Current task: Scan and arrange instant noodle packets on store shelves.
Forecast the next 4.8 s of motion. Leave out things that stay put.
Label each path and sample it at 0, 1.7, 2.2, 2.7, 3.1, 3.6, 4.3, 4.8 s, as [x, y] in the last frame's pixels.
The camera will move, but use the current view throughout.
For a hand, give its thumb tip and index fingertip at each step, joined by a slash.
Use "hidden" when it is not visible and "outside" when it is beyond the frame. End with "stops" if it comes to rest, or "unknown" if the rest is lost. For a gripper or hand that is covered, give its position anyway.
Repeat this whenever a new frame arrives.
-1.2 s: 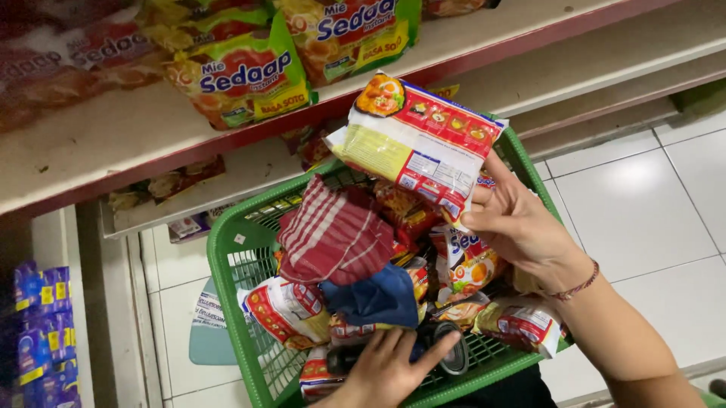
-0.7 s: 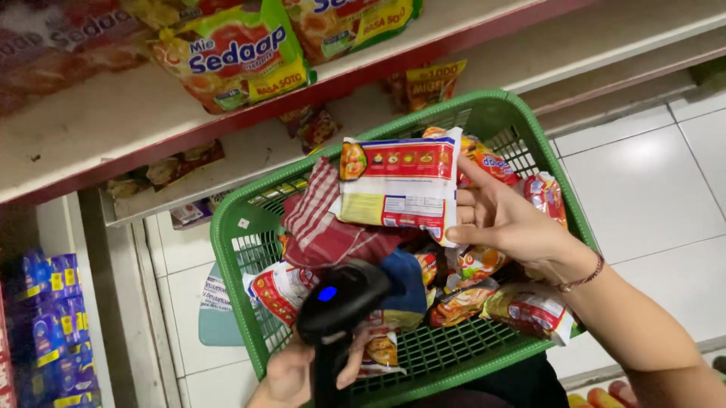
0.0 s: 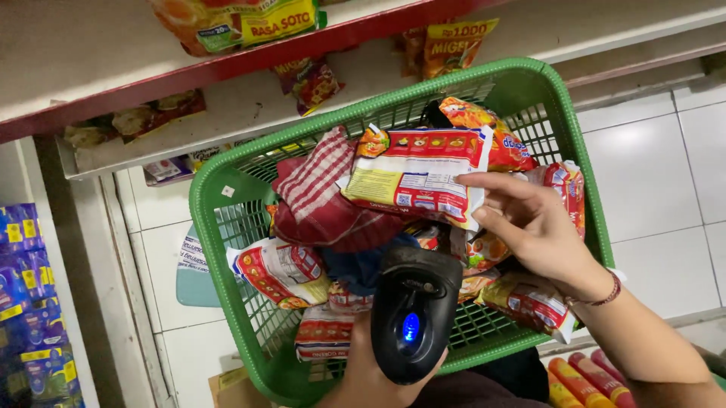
white Mie Sedaap noodle packet: [417, 173] [427, 169] [441, 158] [420, 224] [330, 264] [207, 255] outside outside
black barcode scanner: [413, 315] [416, 326] [434, 305] [298, 407] stops
left hand: [446, 352]/[430, 316] [445, 362]/[439, 327] [412, 315]/[413, 282] [366, 326]/[318, 236] [293, 298]/[262, 216] [158, 329]/[105, 238] [33, 24]/[0, 3] [65, 16]/outside
right hand: [478, 218]/[464, 183] [482, 213]/[483, 198] [497, 204]/[495, 192] [472, 297]/[463, 297] [376, 377]/[342, 375] [301, 227]/[284, 173] outside outside

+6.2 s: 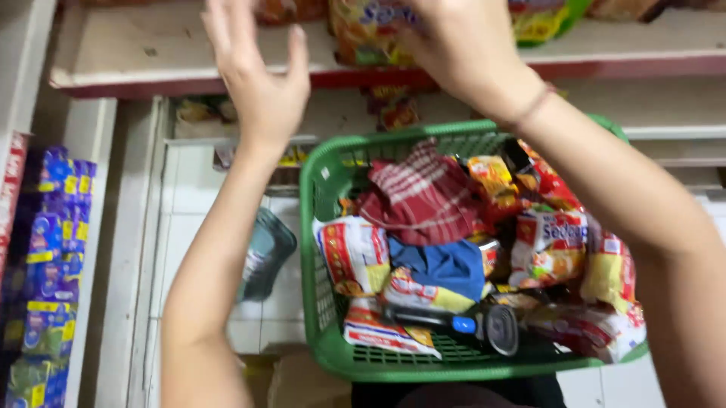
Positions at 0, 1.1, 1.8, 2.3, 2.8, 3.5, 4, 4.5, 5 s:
white Mie Sedaap noodle packet: [353, 256] [521, 207] [570, 190] [567, 201] [574, 199] [613, 178] [590, 226] [549, 245] [552, 192]
blue cloth: [440, 265] hidden [457, 282] [415, 198] [558, 225] [503, 199] [537, 227] [526, 202] [517, 236]
left hand: [297, 49]/[255, 7] [518, 281]/[548, 267] [452, 296]/[472, 254] [385, 227]/[388, 187] [561, 259]/[571, 191] [521, 231]/[519, 191] [533, 257]/[570, 237] [555, 249]/[561, 209] [541, 272]/[564, 251]
right hand: [421, 34]/[409, 16] [550, 206]/[508, 185] [634, 164]/[581, 149] [640, 168]/[577, 160] [587, 198]/[538, 194] [637, 171]/[626, 150] [592, 224]/[539, 200] [569, 213]/[521, 195] [627, 185]/[567, 154]

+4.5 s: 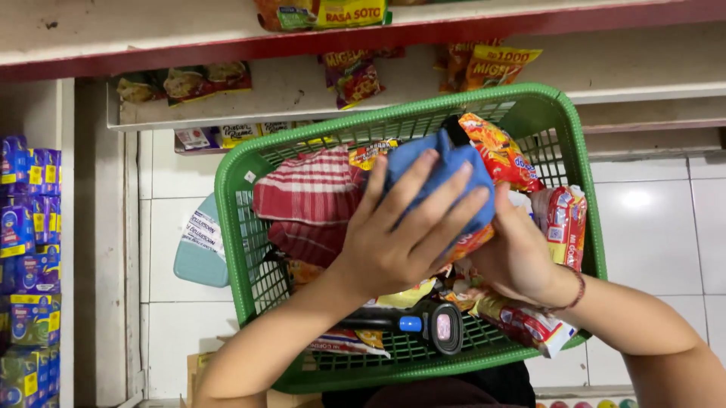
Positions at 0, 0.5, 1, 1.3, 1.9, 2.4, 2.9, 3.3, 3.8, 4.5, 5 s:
white Mie Sedaap noodle packet: [482, 227] [469, 171] [524, 126] [537, 131] [504, 140] [484, 213] [560, 153] [555, 204] [596, 183] [558, 152] [505, 145]
blue cloth: [440, 184] [427, 223] [427, 198] [409, 189] [458, 226] [452, 172] [465, 230] [466, 197] [413, 245] [365, 203] [365, 203]
red striped cloth: [306, 204] [306, 204] [306, 204] [306, 204] [306, 204] [306, 204] [306, 204] [306, 204] [306, 204] [321, 200] [390, 172]
left hand: [468, 236]/[471, 191] [447, 263]/[469, 239] [468, 242]/[475, 222] [433, 225]/[397, 139] [475, 266]/[504, 247] [494, 229]/[497, 168] [490, 282]/[526, 251] [489, 270]/[512, 227] [411, 281]/[442, 271] [309, 213]/[333, 156] [388, 267]/[373, 174]
right hand: [504, 191]/[460, 172] [554, 158]/[499, 124] [671, 115]/[621, 42] [674, 109]/[598, 65] [588, 127]/[515, 108] [484, 238]/[475, 196] [674, 141]/[573, 111] [581, 257]/[539, 154] [706, 187]/[658, 122] [644, 143]/[589, 100] [527, 190]/[501, 174]

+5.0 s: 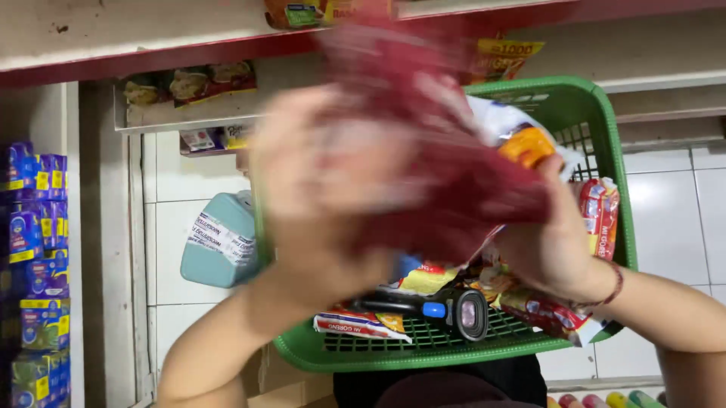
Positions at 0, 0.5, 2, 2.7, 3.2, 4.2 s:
white Mie Sedaap noodle packet: [513, 142] [480, 127] [533, 154] [540, 147] [556, 156] [315, 118]
red striped cloth: [425, 147] [550, 238] [510, 244] [491, 254] [441, 229] [318, 217]
left hand: [409, 249]/[400, 158] [517, 276]/[567, 287] [493, 286]/[538, 288] [489, 267]/[506, 242] [436, 255]/[448, 239] [284, 207]/[269, 155]
right hand: [534, 185]/[508, 171] [505, 233]/[489, 214] [600, 159]/[527, 144] [665, 140]/[577, 109] [662, 132]/[567, 97] [491, 152]/[433, 40]

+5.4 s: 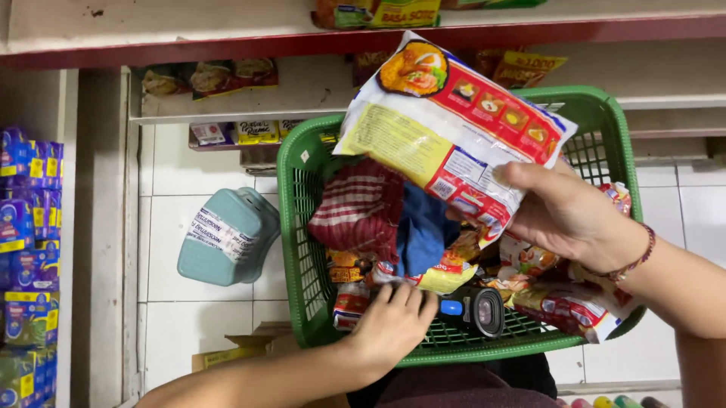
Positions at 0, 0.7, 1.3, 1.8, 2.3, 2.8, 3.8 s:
white Mie Sedaap noodle packet: [454, 134] [475, 158] [458, 213] [446, 219] [448, 214] [444, 181] [490, 156]
black barcode scanner: [454, 308] [431, 296] [413, 231] [413, 196] [401, 222] [425, 341] [438, 310]
left hand: [413, 321]/[424, 297] [387, 325]/[394, 296] [435, 266]/[400, 223] [431, 244]/[408, 213] [396, 275]/[388, 244] [415, 390]/[407, 318] [408, 322]/[418, 283]
right hand: [510, 163]/[474, 138] [514, 183]/[489, 154] [453, 240]/[449, 211] [461, 273]/[448, 206] [463, 265]/[456, 199] [475, 249]/[478, 187] [500, 232]/[516, 166]

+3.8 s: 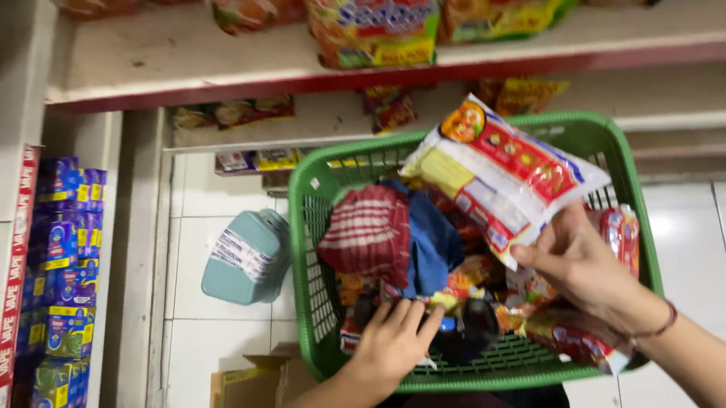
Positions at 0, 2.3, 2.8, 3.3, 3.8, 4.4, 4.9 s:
white Mie Sedaap noodle packet: [529, 288] [529, 288] [503, 251] [498, 245] [414, 206] [219, 110] [103, 2]
black barcode scanner: [451, 325] [408, 327] stops
blue cloth: [431, 241] [431, 241] [401, 252] [381, 245] stops
red striped cloth: [368, 235] [368, 235] [359, 252] [310, 233] stops
left hand: [423, 337]/[433, 299] [279, 132]/[264, 112] [372, 257]/[383, 227] [467, 274]/[455, 196] [348, 208]/[346, 186] [211, 115]/[177, 84] [106, 22]/outside
right hand: [513, 250]/[529, 185] [282, 96]/[286, 69] [517, 262]/[464, 224] [507, 247]/[480, 216] [461, 209]/[450, 160] [304, 95]/[301, 52] [177, 9]/outside

